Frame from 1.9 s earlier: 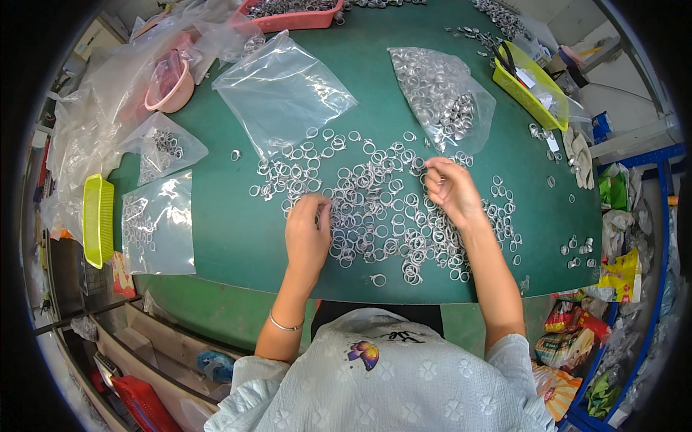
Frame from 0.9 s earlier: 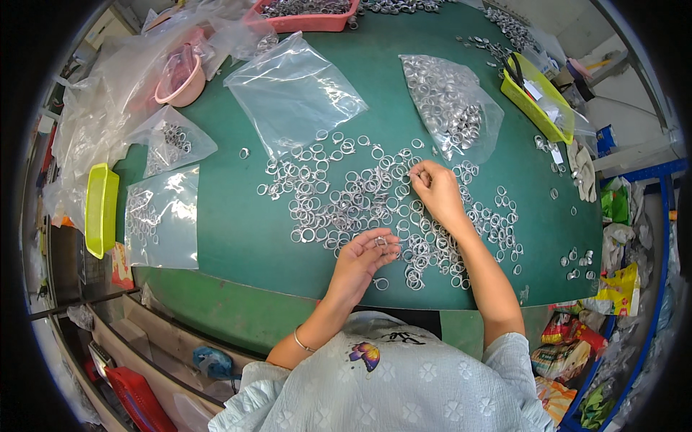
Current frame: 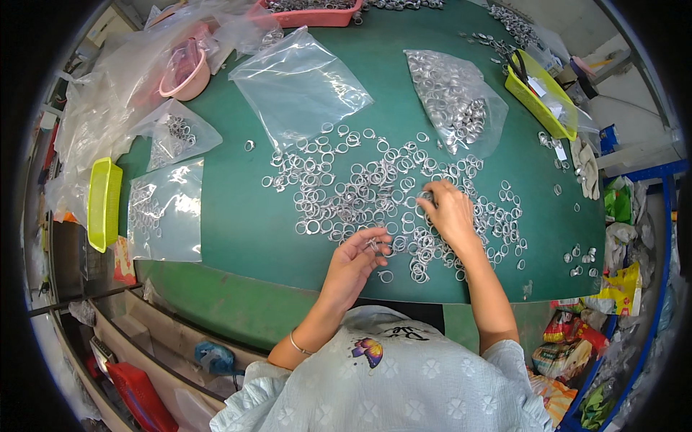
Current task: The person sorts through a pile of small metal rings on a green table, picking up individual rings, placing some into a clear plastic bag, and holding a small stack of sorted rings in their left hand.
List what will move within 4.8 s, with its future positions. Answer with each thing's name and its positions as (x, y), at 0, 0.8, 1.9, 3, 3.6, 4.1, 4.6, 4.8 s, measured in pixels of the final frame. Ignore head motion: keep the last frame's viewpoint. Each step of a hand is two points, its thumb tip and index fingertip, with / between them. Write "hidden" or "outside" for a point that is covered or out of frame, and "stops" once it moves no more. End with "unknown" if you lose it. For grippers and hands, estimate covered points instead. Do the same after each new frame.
small clear plastic bag of rings: (178, 133) (178, 133) (178, 133) (176, 114) (189, 113) (207, 117) stops
small cluster of metal rings: (375, 246) (309, 241) hidden hidden hidden hidden hidden hidden
left hand: (374, 250)/(380, 231) (313, 239)/(316, 224) (346, 219)/(342, 211) (145, 113)/(147, 110) (149, 98)/(147, 91) (271, 173)/(268, 161) (241, 150)/(208, 134) (275, 162)/(249, 140)
right hand: (425, 200)/(429, 189) (398, 208)/(400, 204) (355, 217)/(356, 199) (361, 210)/(364, 201) (361, 209)/(363, 200) (363, 206)/(365, 199) (389, 179)/(367, 178) (400, 171)/(369, 169)

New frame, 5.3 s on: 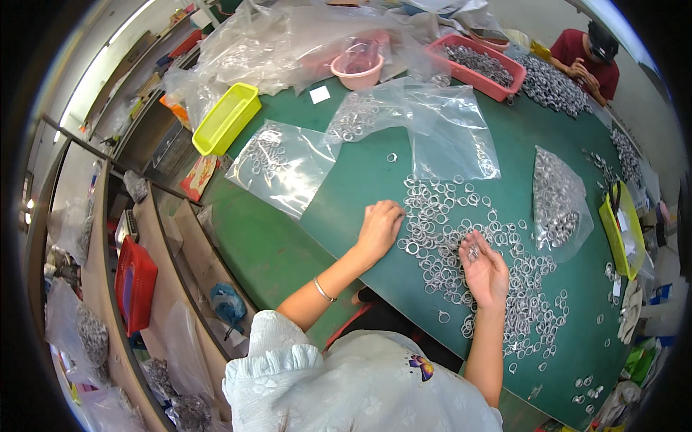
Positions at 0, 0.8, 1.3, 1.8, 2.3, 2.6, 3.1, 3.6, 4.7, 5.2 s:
small cluster of metal rings: hidden (364, 237) (353, 176) (354, 181) stops
handful of metal rings: (472, 251) hidden hidden hidden hidden (498, 302) (481, 283) (508, 291) (460, 321) (457, 323)
left hand: (399, 221)/(403, 211) (383, 234)/(385, 228) (369, 197)/(372, 183) (403, 227)/(407, 224) (427, 277)/(431, 263) (439, 292)/(445, 275) (439, 282)/(441, 275) (442, 282)/(446, 275) (471, 299)/(480, 310) (481, 312)/(487, 314)
right hand: (489, 248)/(474, 231) (439, 240)/(438, 229) (471, 223)/(473, 224) (463, 240)/(462, 239) (465, 281)/(468, 274) (501, 290)/(499, 285) (471, 282)/(477, 279) (517, 289)/(511, 289) (464, 323)/(467, 317) (514, 285)/(520, 282)

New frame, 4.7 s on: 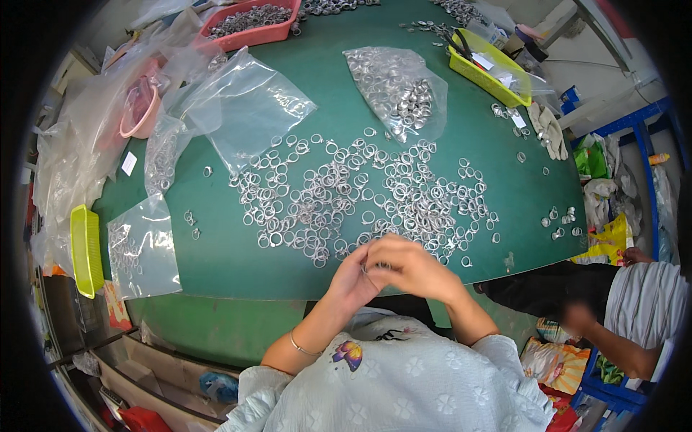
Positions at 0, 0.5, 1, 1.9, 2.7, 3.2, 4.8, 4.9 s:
handful of metal rings: (374, 269) (373, 272) (378, 251) hidden (438, 192) (441, 190) (465, 254) (464, 252)
left hand: (369, 240)/(387, 242) (387, 245)/(396, 241) (391, 228)/(400, 224) (454, 165)/(445, 152) (448, 168)/(445, 183) (460, 197)/(461, 193) (474, 240)/(479, 235) (472, 237)/(478, 233)
right hand: (377, 269)/(375, 262) (403, 195)/(406, 188) (401, 191)/(404, 187) (486, 179)/(486, 174) (473, 183)/(476, 182) (480, 185)/(481, 179) (484, 237)/(482, 229) (483, 239)/(481, 230)

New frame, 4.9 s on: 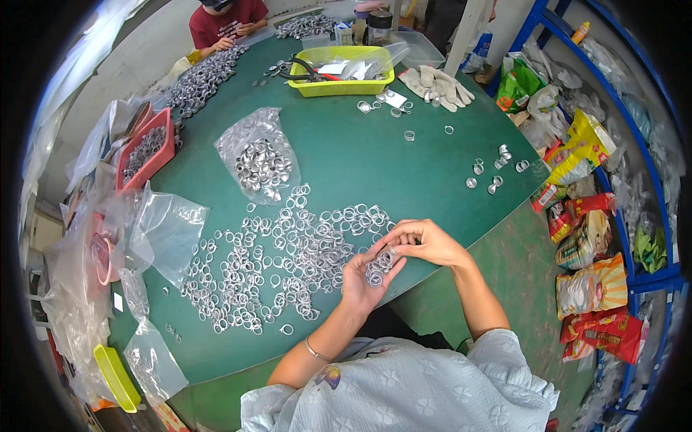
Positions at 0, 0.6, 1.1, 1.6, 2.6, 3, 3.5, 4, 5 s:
handful of metal rings: (379, 267) (384, 278) (387, 278) (383, 276) (367, 288) (367, 283) (362, 285) (372, 293) (370, 284)
left hand: (378, 250)/(388, 241) (389, 259)/(394, 245) (392, 258)/(398, 249) (382, 252)/(393, 252) (375, 266)/(381, 258) (364, 261)/(374, 255) (364, 262)/(368, 252) (369, 270)/(380, 266) (358, 265)/(375, 260)
right hand: (395, 244)/(390, 236) (395, 233)/(399, 222) (407, 236)/(412, 227) (387, 221)/(389, 211) (374, 236)/(371, 217) (382, 219)/(379, 213) (363, 230)/(367, 212) (390, 230)/(387, 230) (392, 244)/(389, 239)

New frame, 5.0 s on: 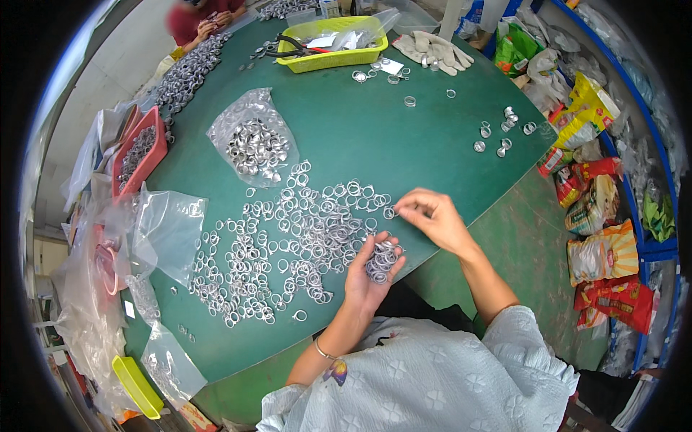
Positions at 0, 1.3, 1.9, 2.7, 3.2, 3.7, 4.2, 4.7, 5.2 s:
left hand: (367, 241)/(384, 234) (375, 247)/(387, 230) (371, 239)/(387, 231) (374, 242)/(387, 243) (366, 242)/(377, 242) (355, 244)/(369, 235) (358, 247)/(368, 241) stops
right hand: (400, 216)/(397, 211) (407, 201)/(409, 196) (402, 229)/(395, 223) (393, 190)/(394, 182) (393, 196)/(392, 195) (395, 200)/(396, 192) (376, 214)/(376, 206) (366, 209)/(368, 203) (371, 202)/(373, 197)

